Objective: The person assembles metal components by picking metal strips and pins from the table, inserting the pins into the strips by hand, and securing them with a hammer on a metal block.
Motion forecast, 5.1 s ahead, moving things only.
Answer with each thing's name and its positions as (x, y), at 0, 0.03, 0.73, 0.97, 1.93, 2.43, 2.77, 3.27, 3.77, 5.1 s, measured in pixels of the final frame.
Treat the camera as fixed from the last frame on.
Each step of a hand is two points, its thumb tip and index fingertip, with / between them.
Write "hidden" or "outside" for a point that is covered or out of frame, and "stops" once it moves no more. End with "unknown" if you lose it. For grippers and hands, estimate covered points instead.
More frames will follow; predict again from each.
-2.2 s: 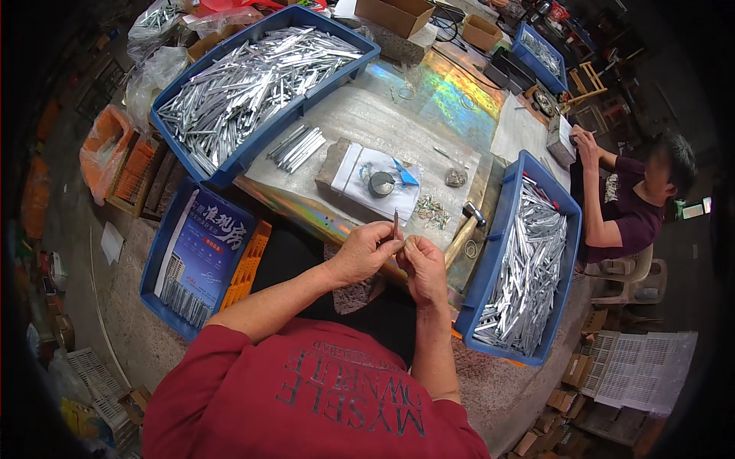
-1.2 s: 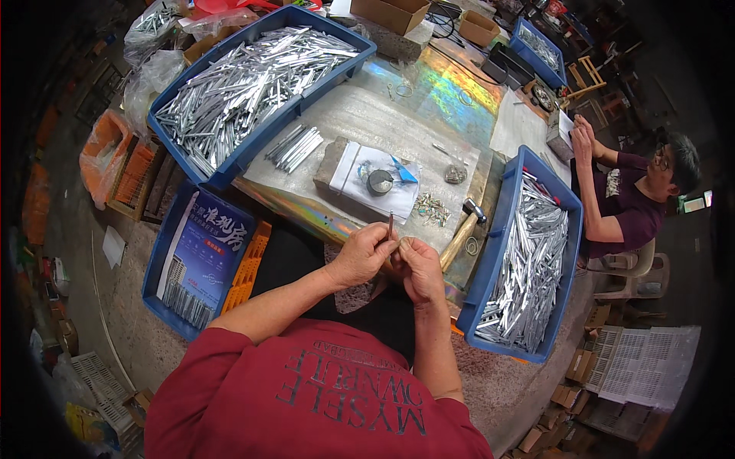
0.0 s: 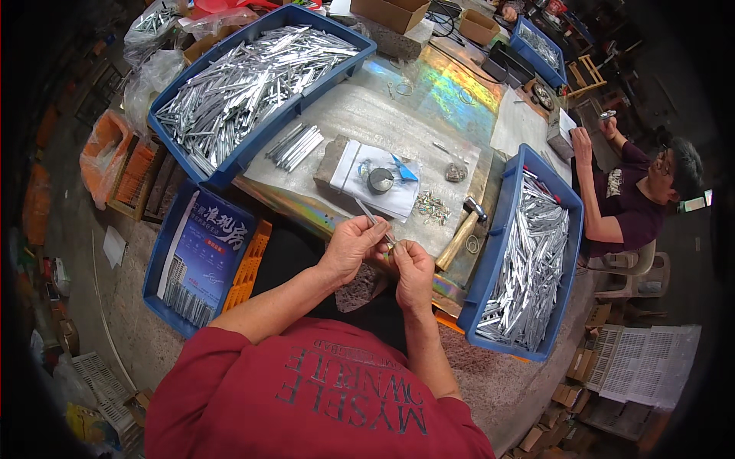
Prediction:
silver metal strip: (374, 221) (374, 222) (376, 225) (374, 223) (364, 163) (389, 173) (388, 177) (391, 180) (396, 193) (399, 198)
wooden-handled hammer: (462, 231) (462, 231) (462, 231) (462, 231) (462, 231) (462, 231) (462, 231) (462, 231) (468, 231) (422, 205)
left hand: (383, 223)/(388, 227) (383, 223)/(388, 227) (386, 231)/(388, 230) (384, 228)/(389, 228) (376, 170)/(376, 170) (388, 179)/(385, 176) (388, 181)/(384, 177) (390, 179)/(387, 174) stops
right hand: (400, 242)/(394, 249) (400, 242)/(393, 250) (398, 244)/(393, 252) (398, 241)/(391, 248) (399, 254)/(387, 254) (417, 204)/(417, 195) (390, 165)/(394, 164) (387, 208)/(394, 189) (457, 243)/(468, 235) (436, 228)/(442, 193)

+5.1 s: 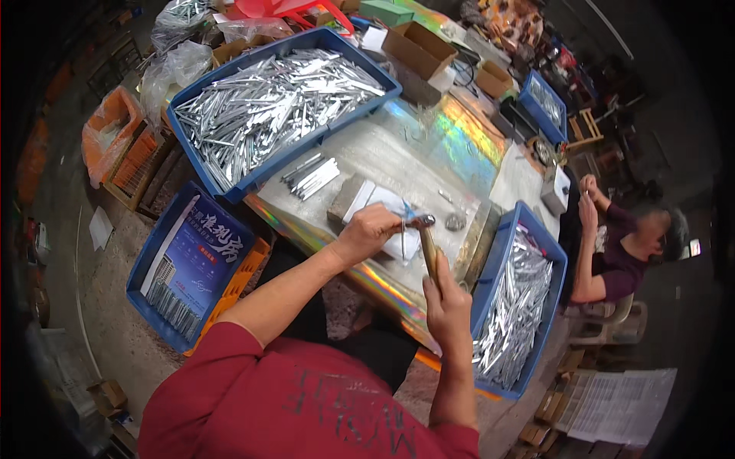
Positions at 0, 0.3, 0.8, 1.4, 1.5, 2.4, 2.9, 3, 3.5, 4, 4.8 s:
silver metal strip: (403, 240) (399, 235) (395, 214) (393, 261) (395, 279) (378, 270) hidden hidden hidden hidden hidden
wooden-handled hammer: (430, 252) (470, 254) (454, 276) stops
left hand: (400, 223)/(399, 218) (397, 223)/(396, 219) (394, 206)/(395, 201) (390, 256)/(388, 255) (389, 271)/(390, 268) (359, 263)/(361, 262) (295, 178)/(295, 178) (296, 180)/(296, 178) (319, 181)/(313, 163) (319, 172)/(320, 160) (321, 170)/(323, 159)
right hand: (437, 274)/(447, 243) (460, 272)/(474, 252) (458, 277)/(454, 272) (402, 288)/(414, 271) (388, 288)/(401, 272) (396, 277)/(392, 266) (401, 288)/(396, 277) (402, 290)/(397, 281) (416, 275)/(413, 268) stops

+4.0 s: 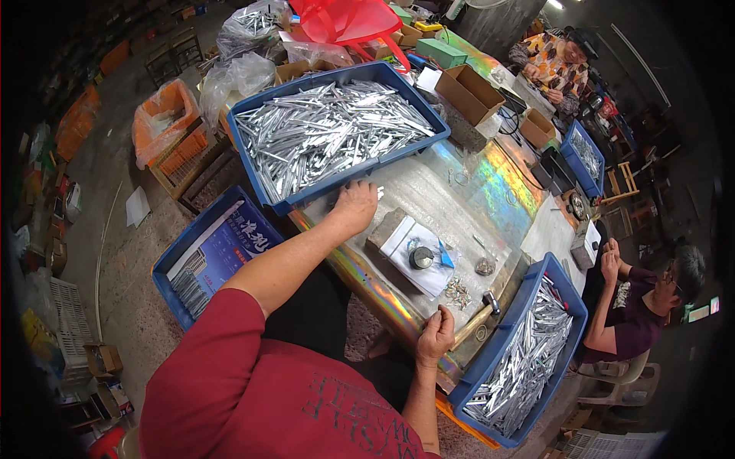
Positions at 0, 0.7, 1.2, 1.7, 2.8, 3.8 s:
bundle of silver metal strips: (365, 197) (370, 200) (374, 200) (372, 202) (380, 192) (376, 200)
left hand: (365, 202)/(368, 191) (367, 200)/(370, 190) (369, 200)/(373, 189) (371, 202)/(375, 195) (398, 202)/(394, 189) (395, 206)/(392, 198)
right hand: (437, 313)/(439, 307) (436, 313)/(439, 306) (437, 311)/(439, 305) (438, 311)/(440, 305) (392, 194)/(398, 178) (413, 231)/(421, 210)

